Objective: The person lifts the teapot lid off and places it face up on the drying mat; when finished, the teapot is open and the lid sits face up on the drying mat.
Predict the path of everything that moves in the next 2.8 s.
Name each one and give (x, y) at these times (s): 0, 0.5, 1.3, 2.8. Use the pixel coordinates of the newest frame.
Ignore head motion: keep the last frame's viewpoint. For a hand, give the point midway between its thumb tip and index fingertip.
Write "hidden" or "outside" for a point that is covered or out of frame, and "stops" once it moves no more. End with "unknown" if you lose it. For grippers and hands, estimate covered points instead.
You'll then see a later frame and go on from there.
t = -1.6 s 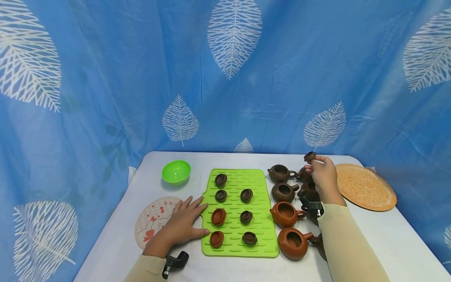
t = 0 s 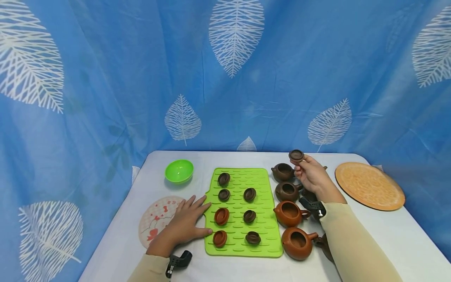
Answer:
dark brown teapot lid: (297, 156) (283, 159) (255, 166) hidden
right hand: (298, 157) (284, 159) (258, 168) unknown

